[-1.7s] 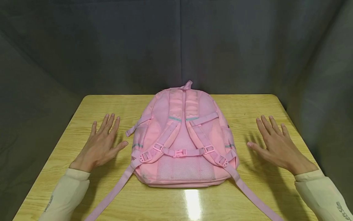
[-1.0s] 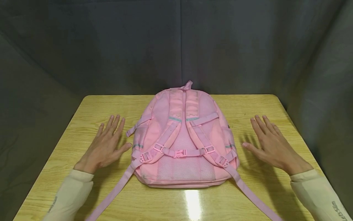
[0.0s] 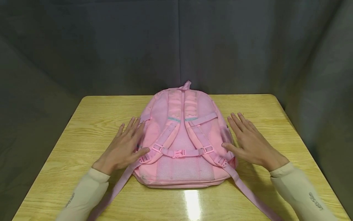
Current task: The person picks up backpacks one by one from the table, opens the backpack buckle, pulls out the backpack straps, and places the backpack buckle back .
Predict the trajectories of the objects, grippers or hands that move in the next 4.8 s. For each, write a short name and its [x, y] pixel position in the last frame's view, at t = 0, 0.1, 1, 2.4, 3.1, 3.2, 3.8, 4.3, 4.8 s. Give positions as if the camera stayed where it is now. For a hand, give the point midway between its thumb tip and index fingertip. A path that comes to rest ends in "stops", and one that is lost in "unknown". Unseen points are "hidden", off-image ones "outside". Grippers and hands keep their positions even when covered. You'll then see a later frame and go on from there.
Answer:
left hand: [149, 135] [151, 135] [168, 142] [176, 153] [178, 154] [178, 154] [177, 149] [178, 147] [179, 146]
right hand: [224, 130] [222, 130] [201, 140] [187, 151] [188, 154] [188, 154] [187, 150] [185, 146] [184, 146]

